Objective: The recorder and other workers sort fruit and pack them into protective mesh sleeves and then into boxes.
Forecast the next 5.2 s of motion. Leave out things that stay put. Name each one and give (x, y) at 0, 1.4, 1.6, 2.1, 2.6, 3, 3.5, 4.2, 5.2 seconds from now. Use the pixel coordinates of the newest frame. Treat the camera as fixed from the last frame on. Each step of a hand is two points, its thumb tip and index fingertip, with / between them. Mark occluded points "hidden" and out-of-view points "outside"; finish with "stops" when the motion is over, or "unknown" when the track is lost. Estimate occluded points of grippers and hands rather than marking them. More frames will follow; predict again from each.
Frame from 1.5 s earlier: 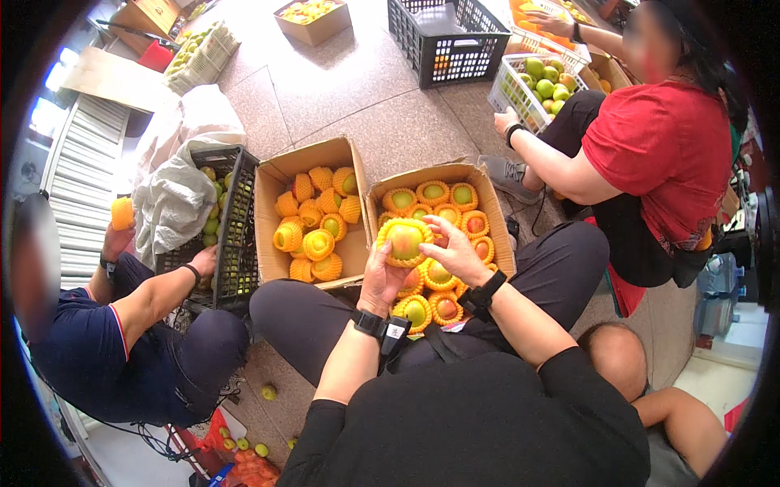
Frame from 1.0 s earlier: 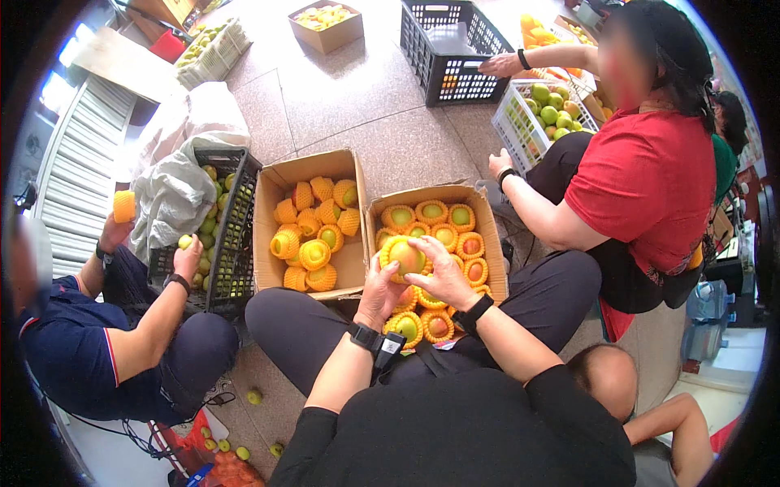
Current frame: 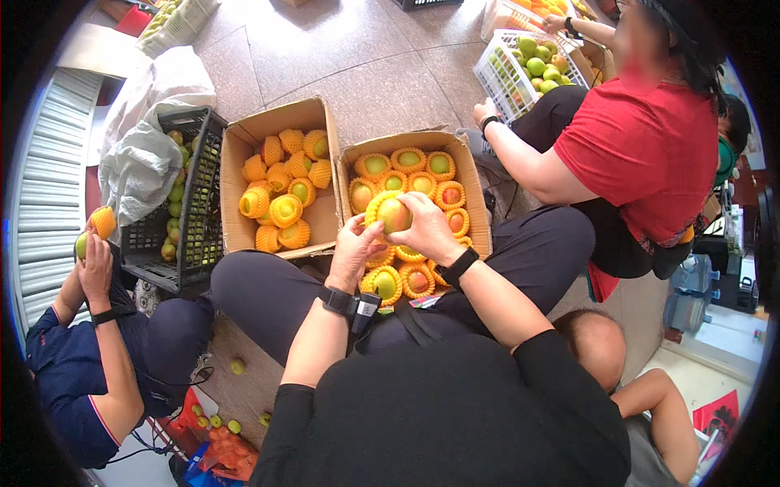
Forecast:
green-red fruit in orange mesh sleeve: (390, 214) (386, 232) (383, 230) (415, 204) (458, 216) (463, 223) (459, 239) (465, 261) (469, 264)
left hand: (380, 223)/(374, 213) (363, 213)/(392, 214) (367, 213)/(381, 211) (410, 228)/(402, 192) (408, 231)/(401, 213) (449, 263)/(455, 250) (452, 283)/(463, 276) (449, 278)/(455, 276) (363, 207)/(362, 200)
right hand: (389, 233)/(401, 198) (388, 254)/(390, 208) (392, 249)/(394, 196) (413, 184)/(403, 190) (461, 226)/(465, 196) (465, 236)/(474, 209) (460, 249)/(459, 223) (466, 271)/(471, 250) (471, 274)/(473, 252)

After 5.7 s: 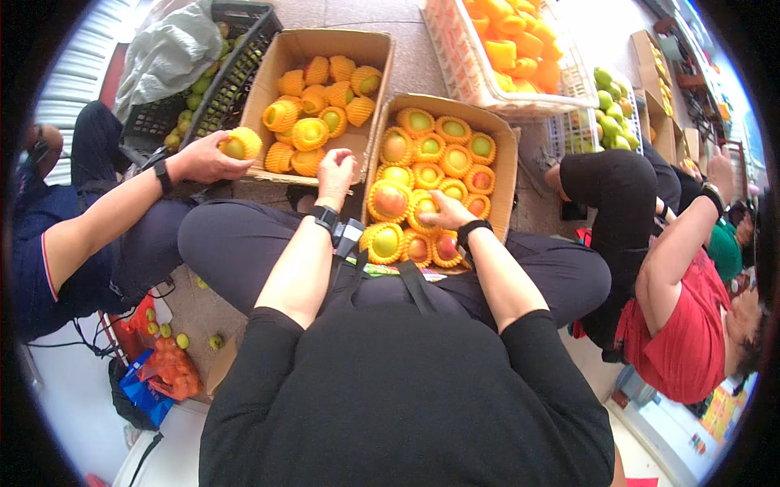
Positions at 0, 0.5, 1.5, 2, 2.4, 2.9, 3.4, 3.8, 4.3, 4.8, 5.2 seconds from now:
green fruit in orange mesh sleeve: (241, 145) (241, 145) (241, 145) (304, 114) (326, 133) (649, 134) (529, 245) (502, 233) (640, 346) (627, 406) (609, 398)
left hand: (351, 158)/(351, 154) (363, 171)/(358, 165) (307, 144)/(301, 135) (287, 160)/(270, 140) (292, 166)/(272, 144) (368, 139)/(349, 118) (416, 175)/(423, 174) (414, 176)/(419, 166) (421, 206)/(420, 188) (415, 179)/(421, 180) (406, 158)/(416, 161)
right hand: (420, 220)/(428, 191) (421, 223)/(428, 192) (425, 207)/(434, 190) (420, 212)/(427, 198) (414, 216)/(421, 203) (418, 188)/(424, 167) (438, 202)/(428, 178) (442, 191)/(436, 173) (433, 183)/(431, 186) (417, 167)/(423, 169) (428, 180)/(428, 187)

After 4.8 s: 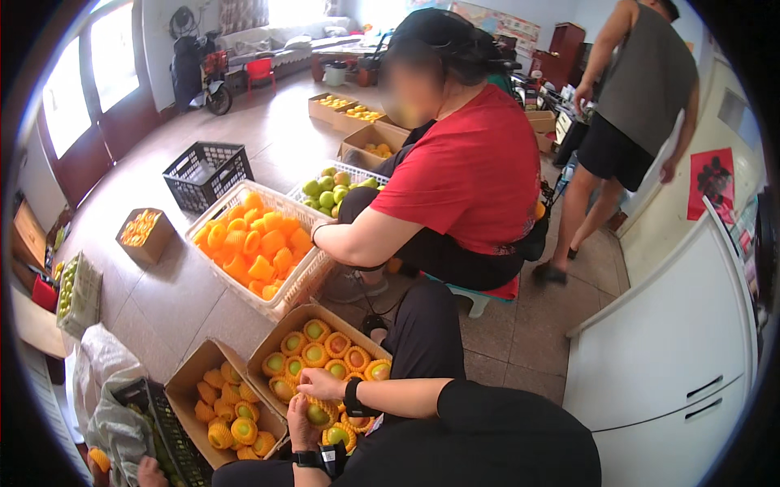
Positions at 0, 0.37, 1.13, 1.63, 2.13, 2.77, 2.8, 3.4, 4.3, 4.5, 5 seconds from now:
green fruit in orange mesh sleeve: (318, 410) (307, 403) (294, 398) (292, 397) (311, 382) (349, 362) (349, 363) (358, 379) (357, 377) (356, 376) (359, 370)
left hand: (301, 397)/(307, 392) (286, 392)/(294, 386) (286, 397)/(289, 387) (282, 396)/(288, 388) (312, 392)/(305, 383) (349, 395)/(331, 381) (351, 400)/(332, 381) (356, 406)/(332, 389) (359, 405)/(334, 387) (358, 403)/(332, 385) (340, 391)/(323, 386)
right hand: (298, 389)/(303, 385) (306, 390)/(316, 390) (305, 389)/(310, 391) (311, 402)/(311, 403) (317, 398)/(307, 363) (350, 374)/(344, 343) (353, 377)/(343, 347) (366, 391)/(352, 367) (364, 388)/(352, 367) (363, 385)/(353, 364) (362, 381)/(353, 359)

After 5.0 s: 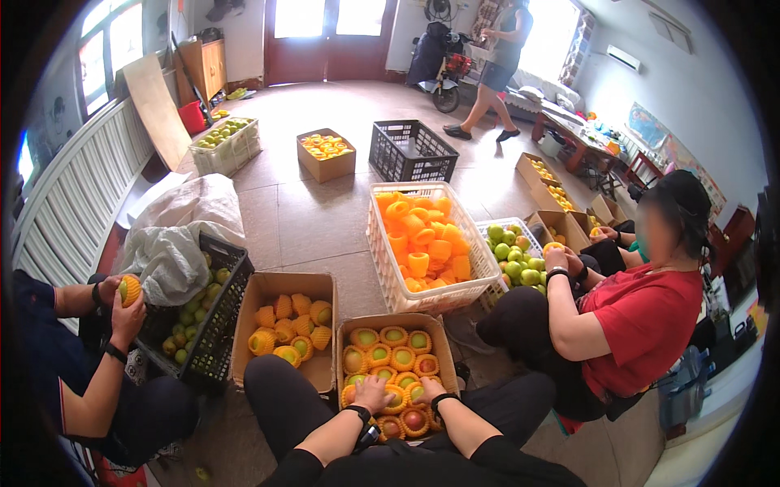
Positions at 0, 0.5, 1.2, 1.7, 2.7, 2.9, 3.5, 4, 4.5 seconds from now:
large green fruit in orange mesh sleeve: (286, 357) (286, 357) (286, 357) (287, 357) (305, 333) (327, 336) (382, 385) (375, 380) (376, 372)
left hand: (394, 396)/(384, 382) (390, 394)/(382, 382) (377, 375)/(371, 367) (295, 355)/(292, 354) (297, 335)/(300, 329) (307, 335)/(333, 332) (379, 379)/(379, 372) (374, 372)/(372, 369) (371, 369)/(372, 363)
right hand: (413, 403)/(422, 381) (412, 398)/(422, 378) (413, 382)/(422, 366) (402, 388)/(405, 380) (385, 374)/(388, 365) (383, 366)/(385, 354) (380, 376)/(382, 368) (386, 376)/(388, 367) (387, 379)/(390, 378)

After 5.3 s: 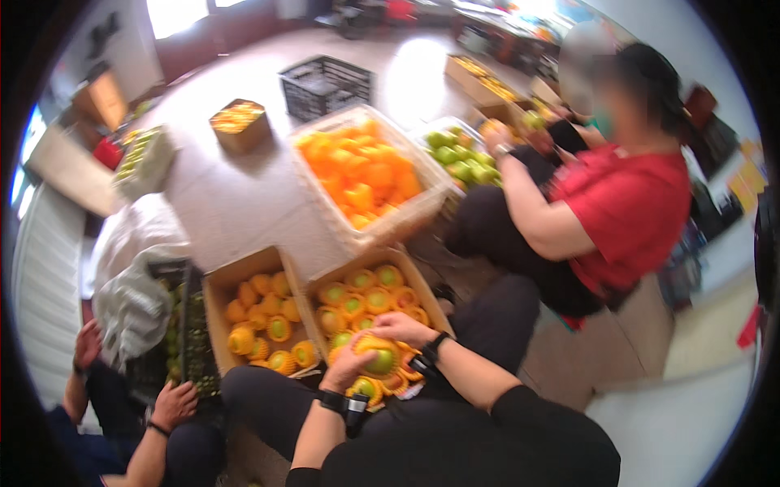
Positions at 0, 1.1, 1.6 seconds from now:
large green fruit in orange mesh sleeve: (377, 356) (347, 328) (349, 324)
left hand: (374, 352)/(376, 332) (343, 327)/(342, 317) (340, 328)/(342, 315)

